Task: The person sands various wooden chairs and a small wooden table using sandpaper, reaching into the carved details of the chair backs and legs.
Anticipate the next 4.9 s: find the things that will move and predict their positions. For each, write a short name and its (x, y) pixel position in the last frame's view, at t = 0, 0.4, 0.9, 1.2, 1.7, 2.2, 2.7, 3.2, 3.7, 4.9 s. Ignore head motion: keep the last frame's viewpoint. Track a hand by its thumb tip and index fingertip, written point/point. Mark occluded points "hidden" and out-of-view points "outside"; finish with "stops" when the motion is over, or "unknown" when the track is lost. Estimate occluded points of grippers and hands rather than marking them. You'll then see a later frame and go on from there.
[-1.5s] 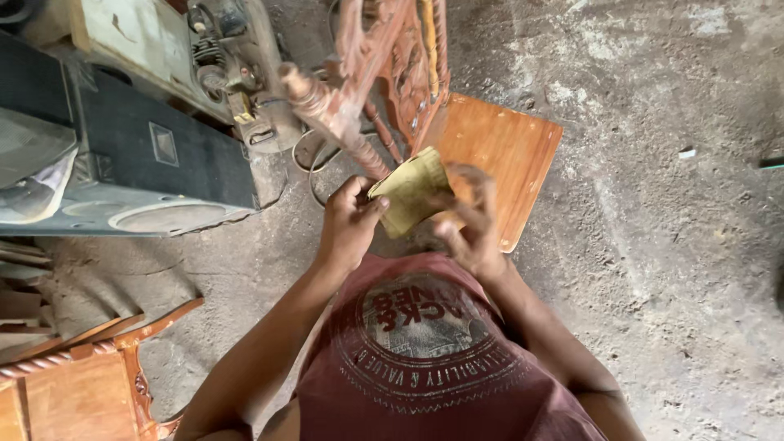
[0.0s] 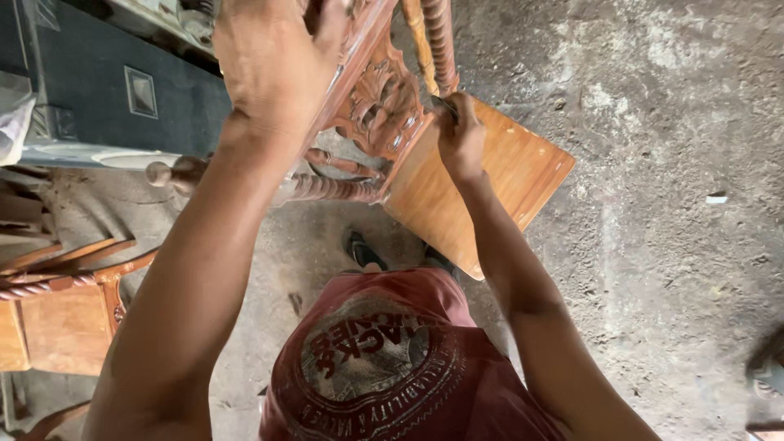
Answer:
folded sandpaper sheet: (443, 108) (431, 94) (424, 84) (429, 91) (421, 106) (412, 104) (413, 104) (406, 98) (409, 89) (397, 80)
right hand: (444, 104)/(444, 102) (431, 89)/(431, 82) (423, 89)/(423, 76) (425, 96)/(424, 82) (428, 80)/(425, 84) (419, 76)/(419, 77) (421, 83)/(418, 89) (415, 71)/(413, 82) (419, 67)/(416, 69) (408, 66)/(405, 76)

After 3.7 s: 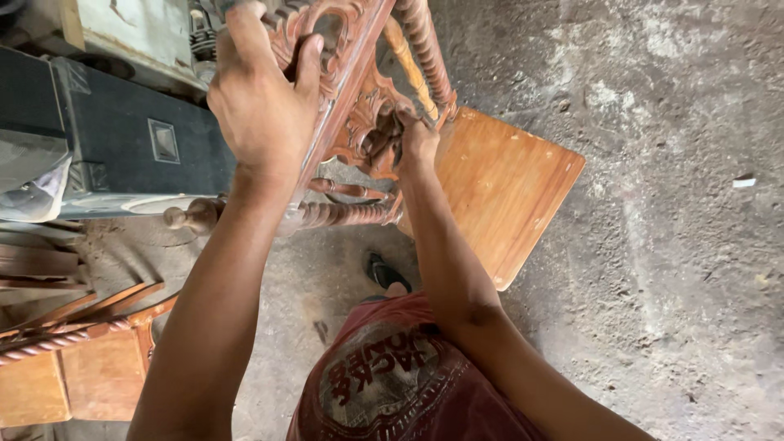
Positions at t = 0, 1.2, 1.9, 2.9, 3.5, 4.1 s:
folded sandpaper sheet: (399, 129) (387, 123) (402, 120) (410, 202) (378, 231) (380, 245)
left hand: (317, 46)/(253, 2) (313, 42)/outside (306, 49)/(246, 14) (364, 187)/(327, 143) (410, 253)/(372, 219) (385, 261)/(364, 238)
right hand: (407, 108)/(404, 111) (396, 110)/(395, 119) (411, 115)/(409, 105) (411, 183)/(411, 176) (400, 225)/(391, 211) (393, 250)/(393, 219)

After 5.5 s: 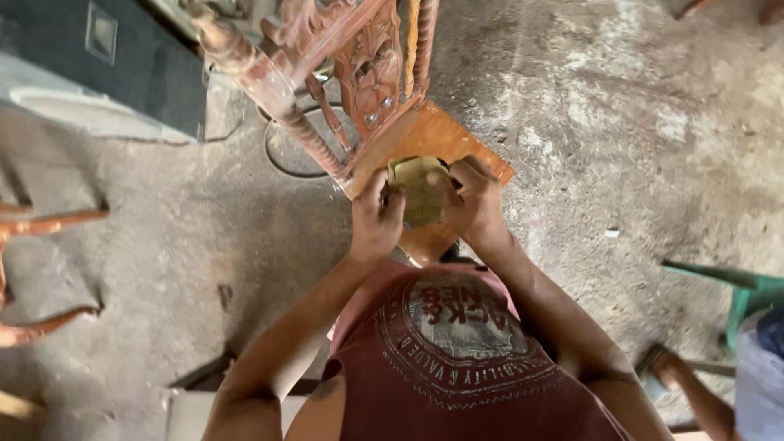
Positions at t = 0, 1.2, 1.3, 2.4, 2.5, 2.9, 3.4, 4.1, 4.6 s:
folded sandpaper sheet: (419, 189) (436, 173) (436, 168) (513, 0) (497, 17) outside outside (393, 27) (352, 6)
left hand: (404, 189)/(401, 178) (419, 139)/(418, 126) (429, 147)/(427, 134) (540, 186)/(580, 77) (501, 192)/(526, 83) outside outside outside outside
right hand: (434, 176)/(447, 182) (459, 133)/(467, 134) (451, 141)/(458, 138) (487, 30)/outside (474, 29)/(485, 20) outside outside (388, 18)/(388, 31) (347, 24)/(343, 30)

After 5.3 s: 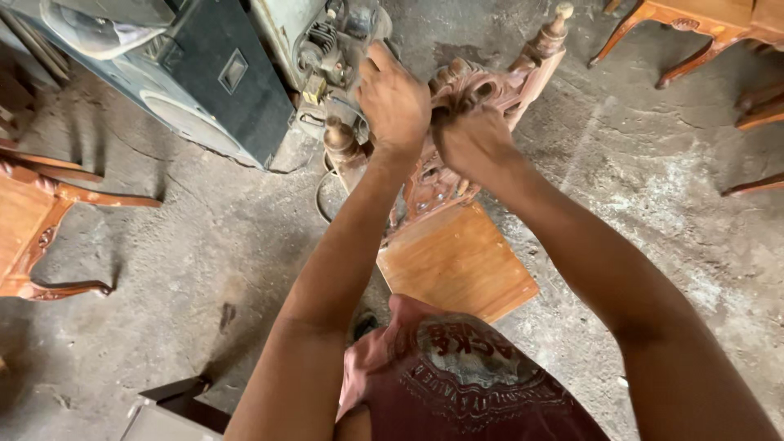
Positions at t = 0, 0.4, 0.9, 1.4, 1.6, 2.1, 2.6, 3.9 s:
folded sandpaper sheet: (441, 116) (443, 117) (428, 119) (510, 104) (477, 84) (459, 153) (449, 147) (436, 147)
left hand: (398, 71)/(384, 56) (398, 64)/(377, 47) (393, 57)/(378, 43) (393, 39)/(376, 35) (409, 34)/(380, 34) (410, 36)/(392, 49) (406, 31)/(388, 45) unknown
right hand: (446, 139)/(450, 145) (441, 125)/(445, 115) (435, 102)/(424, 113) (492, 104)/(482, 125) (477, 95)/(481, 117) (459, 163)/(465, 153) (448, 147)/(453, 141) (429, 153)/(429, 156)

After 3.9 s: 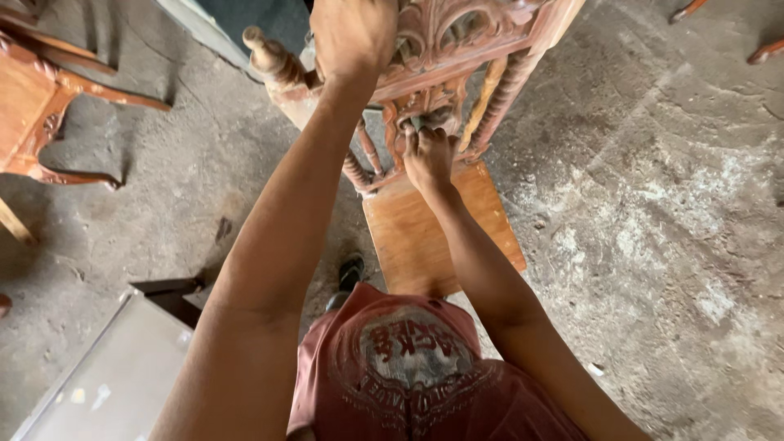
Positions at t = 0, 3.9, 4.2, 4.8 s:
folded sandpaper sheet: (419, 125) (449, 163) (434, 172) (412, 167)
right hand: (409, 131)/(410, 134) (450, 166)/(447, 155) (428, 174)/(433, 164) (403, 174)/(399, 177)

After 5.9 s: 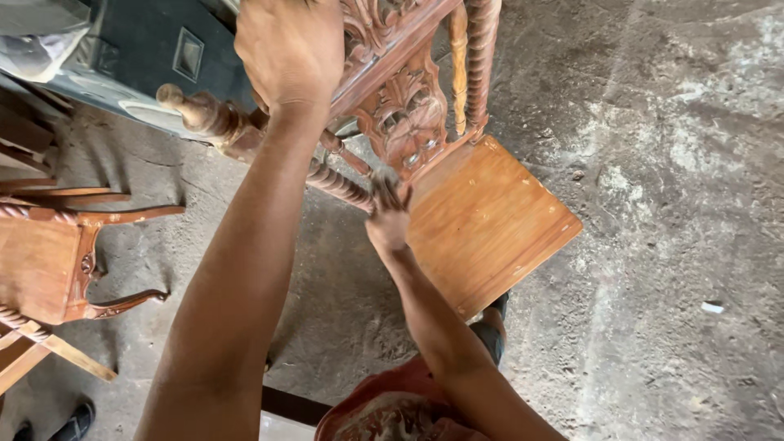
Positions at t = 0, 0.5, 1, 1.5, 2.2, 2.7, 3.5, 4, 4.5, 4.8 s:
folded sandpaper sheet: (386, 187) (442, 161) (424, 141) (411, 117) (366, 177) (384, 288) (428, 278) (405, 263) (336, 196) (345, 175)
left hand: outside outside/(290, 3) outside/(283, 2) outside outside (381, 257)/(388, 234) (480, 278)/(462, 254) (411, 265)/(430, 258) (343, 196)/(323, 186) (352, 166)/(330, 156)
right hand: (380, 196)/(374, 173) (434, 160)/(431, 139) (430, 139)/(421, 135) (417, 116)/(413, 108) (364, 181)/(360, 171) (397, 305)/(386, 281) (381, 258)/(388, 240) (380, 264)/(402, 243) outside outside

